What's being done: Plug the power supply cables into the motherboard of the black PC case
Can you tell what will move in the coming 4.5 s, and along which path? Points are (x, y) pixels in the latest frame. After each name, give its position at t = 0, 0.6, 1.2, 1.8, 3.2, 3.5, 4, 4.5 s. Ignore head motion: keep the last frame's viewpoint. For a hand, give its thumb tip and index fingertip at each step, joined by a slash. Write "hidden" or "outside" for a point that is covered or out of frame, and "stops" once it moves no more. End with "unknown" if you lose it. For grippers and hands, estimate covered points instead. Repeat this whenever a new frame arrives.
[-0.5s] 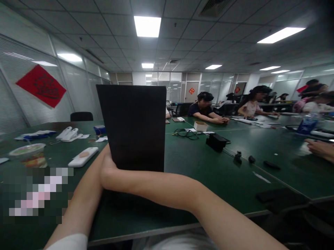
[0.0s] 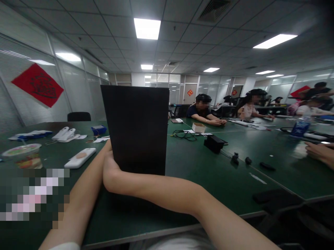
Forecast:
black PC case: hidden (157, 129) (160, 125) (161, 126) (172, 124) stops

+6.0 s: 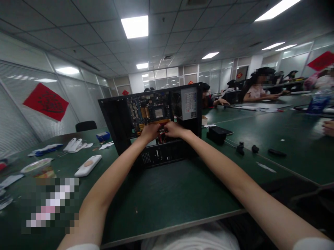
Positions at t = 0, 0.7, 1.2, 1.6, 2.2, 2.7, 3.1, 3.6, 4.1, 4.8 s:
right hand: (166, 134)/(166, 133) (166, 135)/(165, 133) (165, 133)/(164, 131) (163, 131)/(162, 128) (163, 131)/(162, 129) (164, 132)/(163, 130) (167, 129)/(165, 132) (204, 127)/(195, 126) (169, 131)/(165, 131) (169, 130)/(166, 130)

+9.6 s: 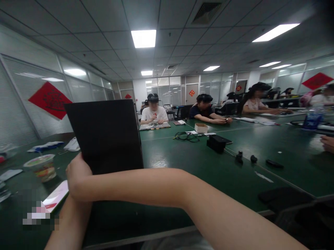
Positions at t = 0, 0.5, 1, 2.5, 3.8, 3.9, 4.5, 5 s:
black PC case: hidden hidden (142, 140) (159, 131) stops
multicolored power supply cable bundle: (176, 137) (176, 137) (176, 137) (176, 137) (169, 133) stops

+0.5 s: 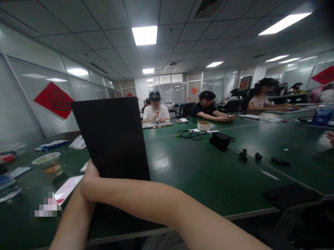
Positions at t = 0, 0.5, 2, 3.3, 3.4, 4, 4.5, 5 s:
black PC case: hidden (144, 137) (161, 128) stops
multicolored power supply cable bundle: hidden hidden (171, 137) (170, 131) (171, 130) (171, 132) (169, 131) (160, 136)

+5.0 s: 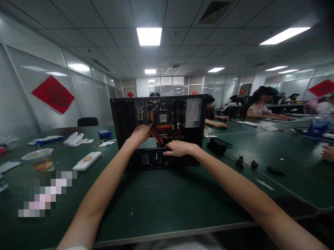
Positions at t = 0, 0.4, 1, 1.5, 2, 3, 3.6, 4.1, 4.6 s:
multicolored power supply cable bundle: (158, 137) (158, 139) (163, 139) (163, 142) (164, 142) (163, 142) stops
left hand: (151, 129)/(154, 125) (156, 129)/(160, 128) (163, 134)/(167, 133) (161, 135)/(162, 133) (160, 139)/(162, 138) stops
right hand: (164, 152)/(168, 151) (163, 155)/(170, 156) (170, 134)/(166, 132) (172, 139)/(170, 138) (171, 142)/(170, 140) unknown

